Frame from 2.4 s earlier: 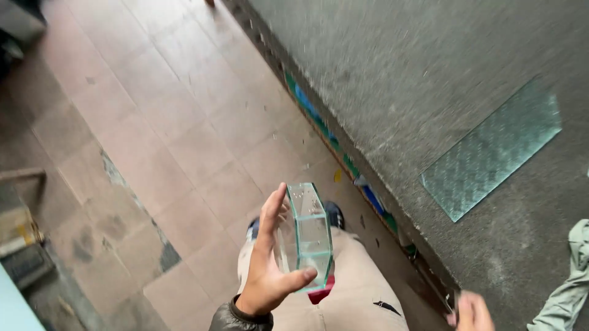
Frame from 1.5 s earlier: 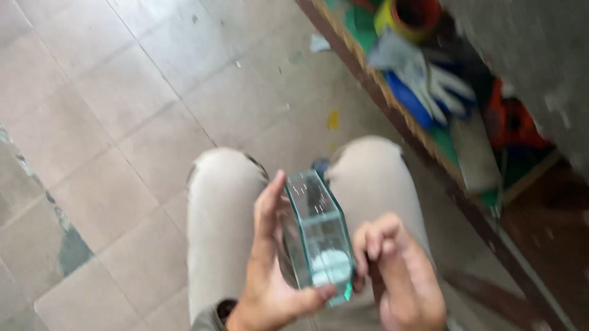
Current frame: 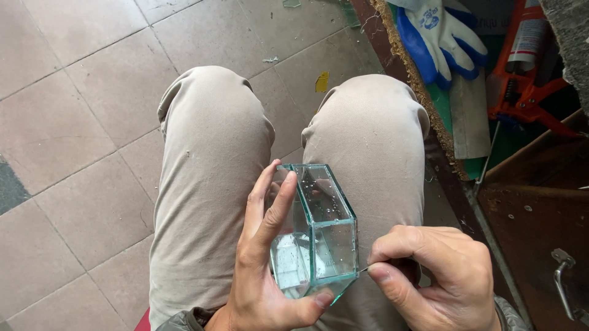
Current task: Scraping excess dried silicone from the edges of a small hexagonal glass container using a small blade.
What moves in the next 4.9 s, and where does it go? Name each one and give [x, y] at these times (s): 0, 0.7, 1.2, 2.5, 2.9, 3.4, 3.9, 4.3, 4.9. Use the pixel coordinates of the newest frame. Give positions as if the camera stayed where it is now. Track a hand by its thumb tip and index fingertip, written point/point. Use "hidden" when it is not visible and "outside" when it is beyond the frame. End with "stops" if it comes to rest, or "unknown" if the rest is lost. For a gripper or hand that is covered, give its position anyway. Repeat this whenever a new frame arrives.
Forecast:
hexagonal glass container: [313, 232] [317, 227] [318, 226] [316, 227] [316, 216] [317, 217] [277, 285] [261, 269] [269, 276]
small metal blade: [366, 268] [369, 269] [368, 266] [490, 203] [393, 261] [368, 235] [343, 256] [328, 269] [338, 273]
left hand: [332, 295]/[290, 177] [338, 293]/[298, 178] [336, 291]/[297, 177] [338, 289]/[295, 177] [344, 273]/[264, 157] [339, 275]/[296, 158] [245, 300]/[279, 247] [273, 299]/[233, 243] [222, 304]/[274, 258]
right hand: [369, 265]/[375, 266] [367, 266]/[374, 269] [367, 265]/[373, 266] [445, 208]/[477, 177] [394, 263]/[391, 259] [377, 224]/[366, 228] [333, 274]/[341, 296] [335, 264]/[327, 269] [310, 265]/[314, 274]

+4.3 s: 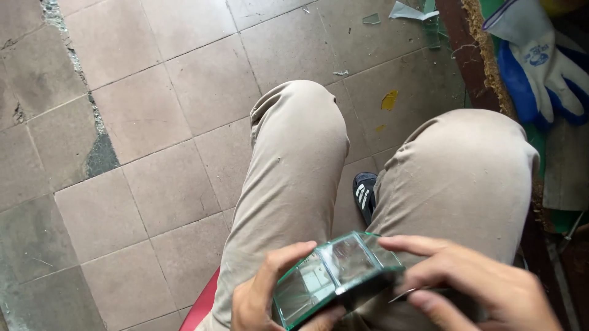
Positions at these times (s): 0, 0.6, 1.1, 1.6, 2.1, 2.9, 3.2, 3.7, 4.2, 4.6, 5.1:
hexagonal glass container: [335, 279] [359, 290] [359, 284] [359, 288] [358, 288] [357, 287] [359, 290] stops
small metal blade: [403, 295] [422, 303] [423, 296] [420, 287] [424, 286] [426, 286] [427, 291] stops
left hand: [342, 309]/[313, 248] [321, 305]/[357, 272] [320, 293]/[362, 274] [325, 289]/[362, 273] [325, 307]/[362, 271] [325, 298]/[363, 270] [328, 303]/[364, 273] [330, 306]/[365, 272] [325, 313]/[364, 272] [330, 304]/[365, 273] [327, 305]/[365, 274]
right hand: [412, 292]/[403, 295] [391, 288]/[395, 297] [384, 292]/[400, 300] [388, 278]/[392, 283] [390, 280]/[394, 279] [390, 278]/[395, 281] [392, 282]/[397, 290] stops

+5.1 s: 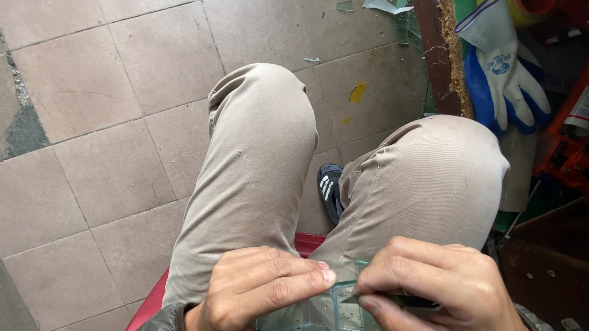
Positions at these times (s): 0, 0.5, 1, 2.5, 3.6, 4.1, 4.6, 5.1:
small metal blade: [388, 300] [386, 296] hidden [392, 264] [392, 262] [390, 262] stops
left hand: [287, 324]/[329, 281] [287, 321]/[328, 281] outside/[327, 279] [338, 329]/[360, 281] [333, 328]/[362, 282] [331, 321]/[362, 282] [332, 326]/[361, 284] [335, 328]/[364, 284]
right hand: [358, 291]/[361, 296] [358, 288]/[360, 295] [373, 283]/[373, 286] [380, 276]/[369, 291] [379, 273]/[371, 286] [378, 277]/[366, 286] [377, 272]/[369, 289] [382, 280]/[367, 293]

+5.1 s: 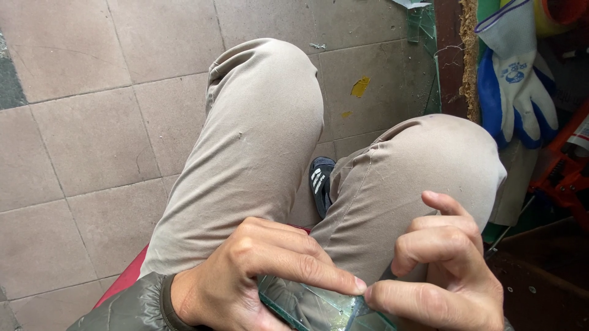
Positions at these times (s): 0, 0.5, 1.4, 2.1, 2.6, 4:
hexagonal glass container: [322, 307] [321, 307] [322, 305] [318, 308] [316, 312] [331, 319]
small metal blade: [387, 275] [383, 291] [388, 276] [380, 306] [379, 309] [449, 275]
right hand: [378, 289]/[359, 300] [372, 305]/[363, 323] [382, 296]/[363, 303] [369, 314]/outside [378, 317]/outside [449, 266]/[440, 261]

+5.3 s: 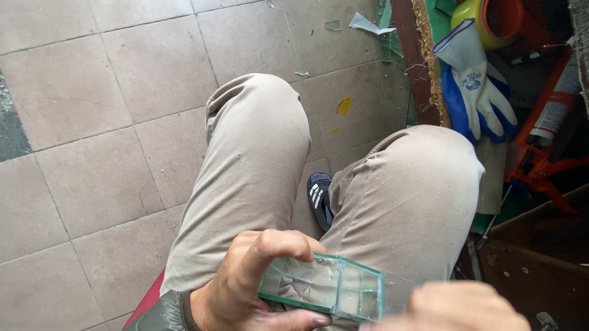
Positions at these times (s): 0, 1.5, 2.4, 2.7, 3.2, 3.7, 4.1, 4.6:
hexagonal glass container: [322, 288] [323, 280] stops
small metal blade: hidden [354, 261] [351, 251] [349, 250] [348, 250] [348, 256] [349, 252] [349, 257]
left hand: [325, 324]/[306, 255] [321, 316]/[303, 268] [304, 283]/[306, 267] [302, 282]/[303, 269] [302, 283]/[301, 271] [306, 287]/[302, 272] [307, 289]/[301, 273] [303, 284]/[300, 275]
right hand: [401, 299]/[379, 285] [353, 260]/[358, 259] [349, 247]/[353, 242] [346, 245]/[351, 241] [344, 246]/[351, 240] [346, 253]/[349, 247] [347, 245]/[350, 242] [347, 252]/[350, 246]

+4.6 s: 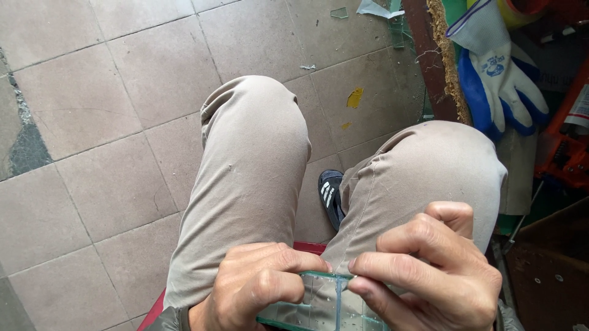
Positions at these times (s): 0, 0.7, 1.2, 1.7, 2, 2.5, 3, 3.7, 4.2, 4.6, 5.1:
small metal blade: [350, 279] [348, 278] [349, 277] [347, 288] [348, 284] [349, 277] [349, 285] [350, 297] [353, 305] [352, 312] [363, 308]
left hand: [296, 315]/[297, 298] [294, 312]/[297, 295] [292, 314]/[297, 295] [293, 312]/[297, 296] [298, 314]/[297, 296] [300, 326]/[296, 297] [299, 320]/[295, 297] [296, 323]/[296, 297] outside/[296, 295] [302, 330]/[298, 295] outside/[301, 295]
right hand: [347, 275]/[351, 266] [345, 274]/[351, 266] [347, 274]/[352, 266] [347, 285]/[352, 271] [348, 283]/[350, 269] [345, 273]/[353, 267] [347, 283]/[350, 269] [347, 291]/[350, 280] [345, 304]/[359, 295] [346, 312]/[360, 301] [380, 315]/[357, 298]

